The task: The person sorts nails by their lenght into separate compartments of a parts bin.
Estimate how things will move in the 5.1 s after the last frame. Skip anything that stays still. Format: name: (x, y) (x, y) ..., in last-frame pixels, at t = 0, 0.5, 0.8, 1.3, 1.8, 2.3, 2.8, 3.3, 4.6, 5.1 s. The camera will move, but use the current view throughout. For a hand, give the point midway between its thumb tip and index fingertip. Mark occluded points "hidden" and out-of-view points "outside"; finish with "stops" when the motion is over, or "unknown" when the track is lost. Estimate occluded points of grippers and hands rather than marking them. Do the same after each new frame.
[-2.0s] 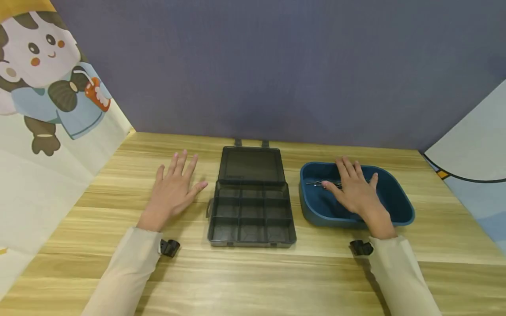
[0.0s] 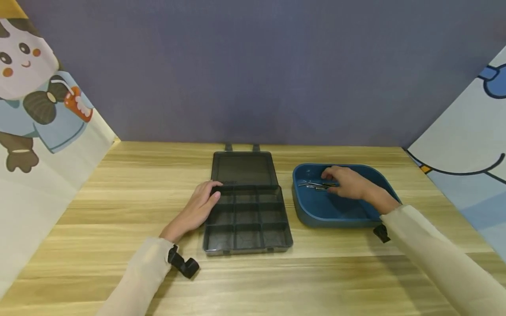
right hand: (328, 185) (322, 188) (321, 187) (321, 187) (326, 188) (319, 188) (317, 188) (317, 188) (326, 181) (329, 177)

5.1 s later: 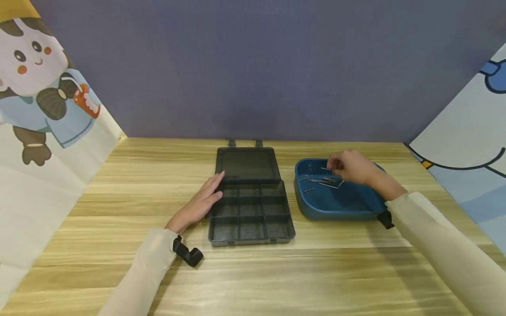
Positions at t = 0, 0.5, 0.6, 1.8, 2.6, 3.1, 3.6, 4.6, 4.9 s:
silver nail: (326, 169) (324, 173) (323, 173) (307, 178) (290, 181) (281, 183) (270, 187) (267, 204) (268, 204)
right hand: (334, 172) (333, 174) (332, 174) (315, 180) (296, 183) (288, 185) (277, 189) (273, 207) (276, 207)

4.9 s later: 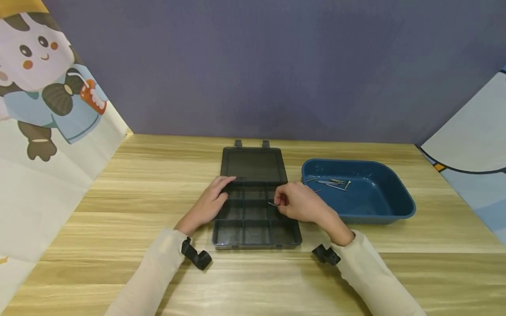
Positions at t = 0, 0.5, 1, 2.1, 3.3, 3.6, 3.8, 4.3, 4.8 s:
silver nail: (273, 205) (277, 210) (277, 216) stops
right hand: (281, 209) (283, 207) (288, 203) (334, 181) (338, 191) (338, 188) (340, 189) (340, 189) (343, 185)

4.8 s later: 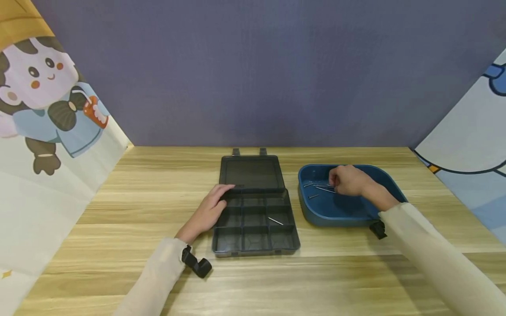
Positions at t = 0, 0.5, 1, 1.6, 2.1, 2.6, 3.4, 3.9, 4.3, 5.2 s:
silver nail: (330, 185) (330, 183) (323, 185) (312, 192) (295, 197) (281, 202) (274, 208) (274, 215) (278, 217) (278, 217)
right hand: (338, 189) (337, 186) (330, 187) (318, 197) (301, 200) (289, 205) (282, 212) (281, 212) (284, 207) (318, 190)

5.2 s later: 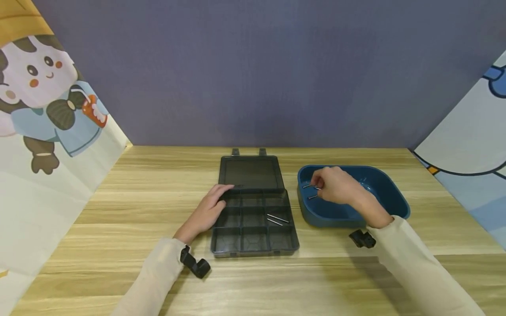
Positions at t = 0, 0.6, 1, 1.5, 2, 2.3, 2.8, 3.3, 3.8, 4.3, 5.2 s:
silver nail: hidden hidden hidden hidden hidden hidden (322, 188) (326, 187) (328, 185) (326, 186) (310, 191)
right hand: (317, 191) (328, 186) (329, 189) (328, 191) (330, 193) (330, 194) (332, 192) (334, 192) (336, 189) (334, 190) (317, 196)

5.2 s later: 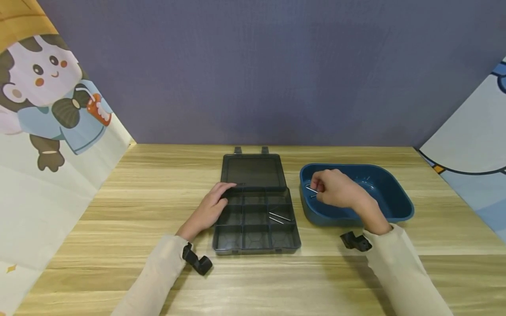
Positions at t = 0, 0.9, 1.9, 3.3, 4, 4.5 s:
silver nail: (311, 190) (285, 195) (274, 208) (278, 219) stops
right hand: (319, 194) (292, 200) (283, 212) (295, 200) (318, 185) (327, 181)

